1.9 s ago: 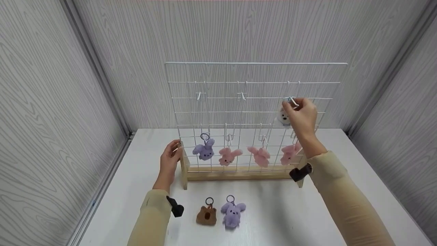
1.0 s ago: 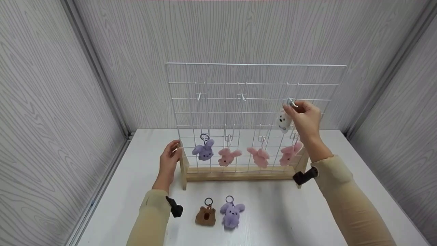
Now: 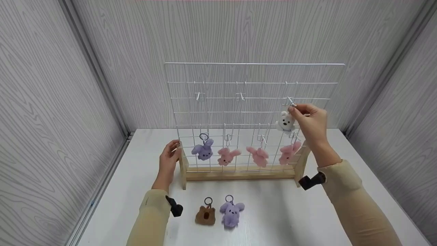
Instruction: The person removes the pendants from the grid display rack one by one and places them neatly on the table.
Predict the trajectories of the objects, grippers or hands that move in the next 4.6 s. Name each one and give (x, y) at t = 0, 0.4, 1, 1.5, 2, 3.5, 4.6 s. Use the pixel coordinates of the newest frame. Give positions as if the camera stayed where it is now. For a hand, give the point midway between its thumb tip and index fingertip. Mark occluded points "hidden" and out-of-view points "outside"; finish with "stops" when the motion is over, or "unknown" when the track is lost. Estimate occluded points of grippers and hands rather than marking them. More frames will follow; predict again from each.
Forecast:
white plush bear keychain: (286, 122) (288, 124) (288, 130) (281, 138) (279, 145) (273, 174) (266, 195)
right hand: (287, 106) (290, 107) (289, 113) (285, 122) (281, 130) (274, 158) (264, 180)

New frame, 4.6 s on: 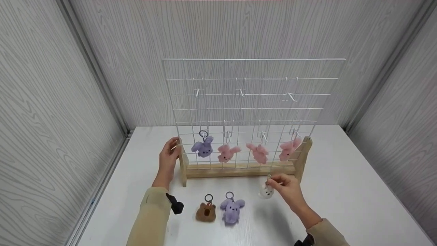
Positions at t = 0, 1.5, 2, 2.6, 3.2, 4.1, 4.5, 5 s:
white plush bear keychain: (266, 191) (254, 213) (254, 209) (255, 210) (252, 211) stops
right hand: (265, 177) (253, 199) (253, 192) (251, 194) (250, 197) (255, 190) (254, 184) (247, 179)

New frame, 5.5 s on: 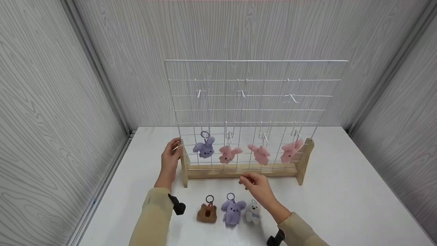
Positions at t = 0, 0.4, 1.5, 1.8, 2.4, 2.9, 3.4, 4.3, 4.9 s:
purple plush bunny keychain: (206, 149) (206, 149) (206, 149) (206, 149) (204, 150) (203, 151) (205, 154) (205, 158) (208, 162)
right hand: (237, 175) (227, 168) (207, 140) (205, 136) (204, 133) (203, 133) (202, 134) (205, 138) (207, 143)

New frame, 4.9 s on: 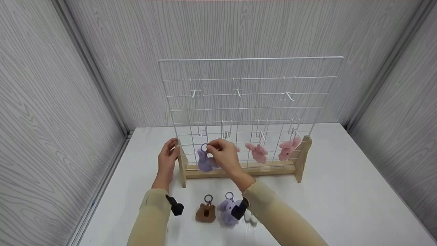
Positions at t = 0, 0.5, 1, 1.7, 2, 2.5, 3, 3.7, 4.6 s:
purple plush bunny keychain: (206, 162) (209, 171) (214, 180) (226, 184) (230, 189) (239, 186) (248, 185) (263, 193) (277, 208)
right hand: (204, 143) (208, 152) (214, 161) (224, 168) (229, 170) (240, 168) (250, 168) (265, 176) (280, 192)

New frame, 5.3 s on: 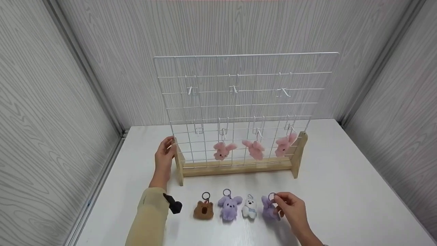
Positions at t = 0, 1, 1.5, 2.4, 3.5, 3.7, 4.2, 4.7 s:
right hand: (271, 192) (272, 187) (268, 190) (266, 180) (265, 182) (265, 183) (265, 183) (266, 179)

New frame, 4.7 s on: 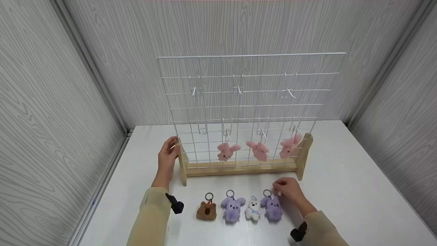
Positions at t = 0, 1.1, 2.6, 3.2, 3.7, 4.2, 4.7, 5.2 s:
pink plush bunny keychain: (227, 151) (227, 151) (227, 151) (225, 152) (224, 152) (223, 155) (225, 157) (225, 160)
right hand: (270, 181) (255, 168) (229, 136) (227, 133) (224, 136) (223, 137) (222, 140) (222, 141)

